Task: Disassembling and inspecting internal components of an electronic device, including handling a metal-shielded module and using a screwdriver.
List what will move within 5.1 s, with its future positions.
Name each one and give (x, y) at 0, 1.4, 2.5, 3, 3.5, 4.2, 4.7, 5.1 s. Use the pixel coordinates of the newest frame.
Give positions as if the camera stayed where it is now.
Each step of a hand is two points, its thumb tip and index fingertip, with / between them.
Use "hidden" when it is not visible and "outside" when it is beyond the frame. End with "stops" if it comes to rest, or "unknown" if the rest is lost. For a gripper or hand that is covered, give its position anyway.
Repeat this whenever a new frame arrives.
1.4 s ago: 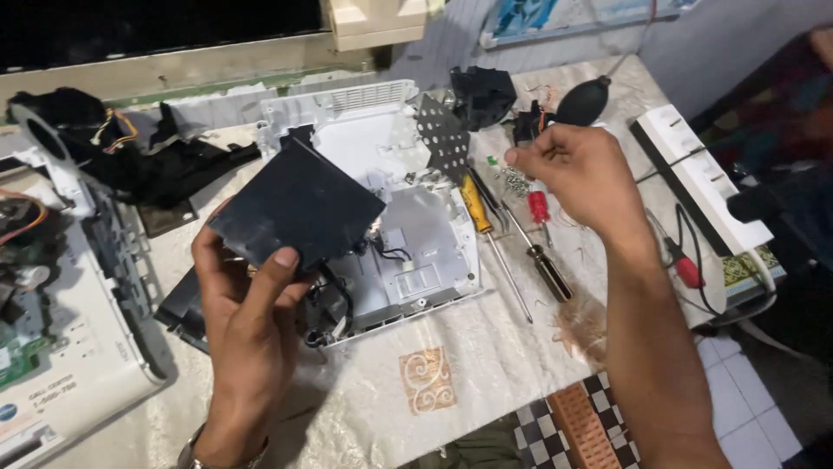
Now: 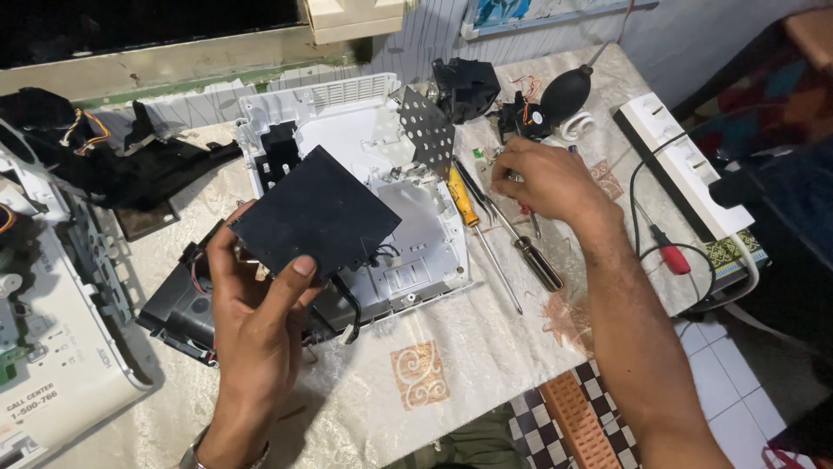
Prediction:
black box module with wires: (316, 219) (315, 224) (312, 228) (311, 227) (313, 226) (288, 215) stops
yellow-handled screwdriver: (476, 229) (509, 205) (507, 221) (506, 219) (506, 214) (501, 201) (506, 274) (535, 242)
left hand: (303, 260)/(253, 217) (303, 266)/(254, 210) (298, 270)/(252, 205) (296, 269)/(251, 205) (296, 269)/(252, 205) (270, 267)/(223, 211) (273, 265)/(225, 208) (282, 267)/(226, 209)
right hand: (497, 184)/(498, 183) (581, 206)/(588, 203) (572, 126)/(589, 129) (572, 124)/(586, 131) (551, 147)/(571, 132) (529, 196)/(507, 184) (486, 249)/(494, 222) (462, 254)/(441, 244)

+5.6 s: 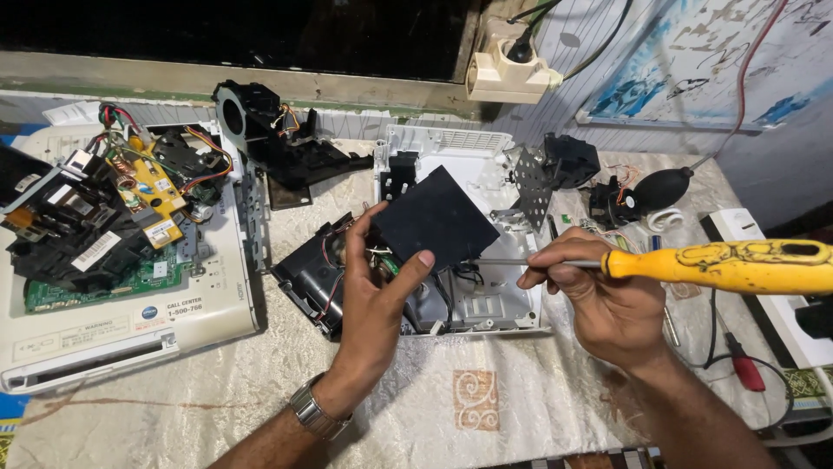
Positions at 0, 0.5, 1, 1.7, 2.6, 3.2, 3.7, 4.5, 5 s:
black box module with wires: (433, 223) (434, 223) (433, 225) (433, 226) (434, 227) (439, 236) (436, 232) (438, 235) (440, 238)
yellow-handled screwdriver: (638, 264) (635, 247) (618, 220) (583, 188) (529, 154) (545, 173) (564, 188) (570, 218) (572, 234)
right hand: (558, 269)/(534, 263) (551, 263)/(531, 253) (528, 249)/(508, 240) (499, 242)/(501, 232) (471, 237)/(497, 226) (516, 195)/(522, 158) (520, 212)/(649, 54) (613, 233)/(606, 171) (593, 236)/(642, 206)

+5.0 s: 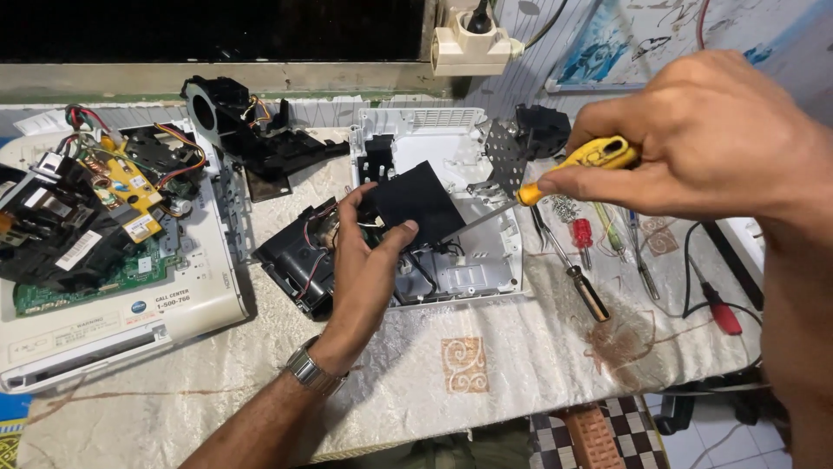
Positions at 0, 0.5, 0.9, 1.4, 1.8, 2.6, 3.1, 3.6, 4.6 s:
yellow-handled screwdriver: (536, 190) (543, 201) (551, 203) (549, 201) (638, 187) (648, 223) (623, 257) (554, 267) (548, 268)
left hand: (410, 227)/(371, 183) (412, 229)/(374, 185) (411, 227)/(371, 184) (411, 231)/(372, 184) (407, 229)/(370, 186) (426, 253)/(383, 187) (386, 259)/(367, 185) stops
right hand: (554, 189)/(600, 157) (555, 218)/(563, 147) (590, 223)/(569, 176) (568, 207)/(573, 178) (680, 189)/(694, 184) (701, 219)/(755, 203) (629, 272)/(662, 277) (545, 302)/(549, 286) (529, 171)/(540, 167)

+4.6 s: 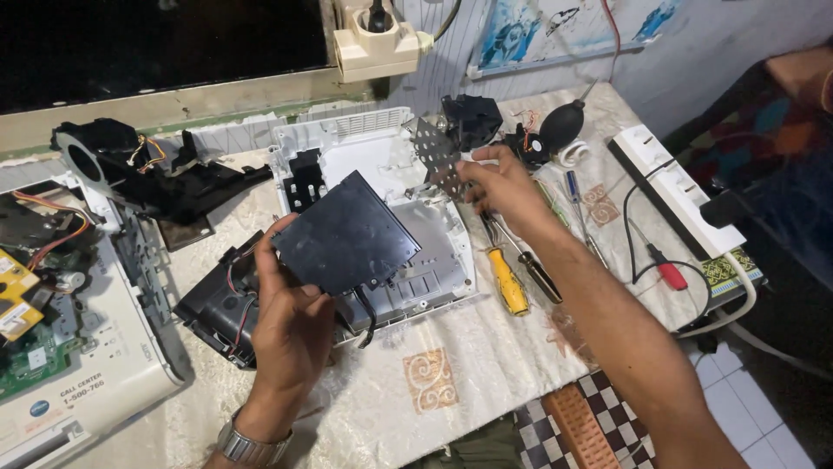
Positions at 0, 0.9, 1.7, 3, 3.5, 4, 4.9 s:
black box module with wires: (346, 237) (347, 238) (337, 240) (331, 251) (334, 254) (332, 252) (355, 265)
perforated metal shield: (440, 158) (442, 174) (395, 173) (350, 201) (340, 210) (352, 206) (413, 289)
left hand: (314, 295)/(298, 221) (321, 296)/(293, 219) (264, 263)/(289, 226) (331, 290)/(286, 246) (333, 297)/(290, 247) (331, 298)/(289, 249) (311, 269)/(311, 229)
right hand: (459, 167)/(471, 159) (474, 166)/(466, 160) (442, 142)/(422, 127) (407, 163)/(393, 157) (396, 170)/(383, 160) (401, 167)/(389, 155) (448, 209)/(434, 206)

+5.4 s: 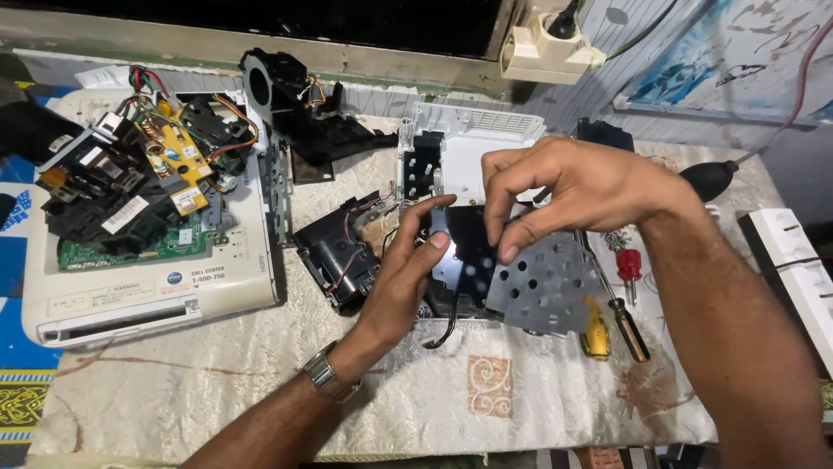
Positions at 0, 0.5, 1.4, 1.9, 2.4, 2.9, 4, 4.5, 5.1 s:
black box module with wires: (466, 258) (443, 271) (481, 248) (461, 246) (467, 242) (472, 248) (484, 255) (486, 260) (490, 266)
perforated metal shield: (544, 283) (511, 267) (571, 142) (527, 249) (505, 265) (508, 269) (506, 271) (513, 275) (513, 284)
left hand: (442, 235)/(454, 199) (432, 229)/(444, 196) (450, 266)/(439, 210) (452, 265)/(432, 204) (450, 265)/(438, 203) (458, 284)/(447, 212) (454, 299)/(452, 217) (456, 300)/(453, 212) (456, 299)/(457, 221)
right hand: (509, 261)/(492, 246) (468, 247)/(453, 236) (608, 107)/(614, 96) (575, 259)/(571, 243) (555, 282)/(549, 259) (549, 291)/(550, 268) (547, 293)/(566, 247) (554, 292)/(562, 257) (555, 307)/(553, 278)

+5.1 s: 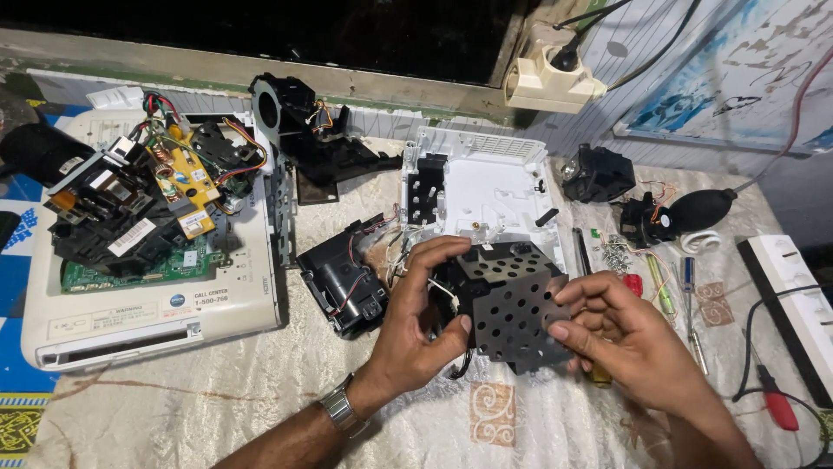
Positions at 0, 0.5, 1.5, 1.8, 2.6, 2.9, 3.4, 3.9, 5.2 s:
black box module with wires: (497, 294) (502, 294) (494, 271) (496, 266) (483, 255) (484, 255) (480, 254) (481, 256) (568, 216)
perforated metal shield: (518, 310) (505, 309) (495, 264) (495, 260) (487, 249) (487, 251) (481, 251) (484, 254) (590, 203)
left hand: (463, 327)/(465, 249) (463, 315)/(461, 240) (463, 263)/(455, 207) (460, 259)/(453, 207) (475, 280)/(424, 206) (482, 285)/(428, 206) (479, 283)/(432, 207) (481, 282)/(429, 202) (459, 288)/(479, 257)
right hand: (560, 334)/(558, 304) (556, 345)/(556, 331) (539, 299)/(541, 275) (536, 294)/(546, 257) (531, 298)/(538, 232) (526, 301)/(524, 242) (521, 281)/(550, 211) (525, 284)/(533, 218) (627, 199)/(583, 195)

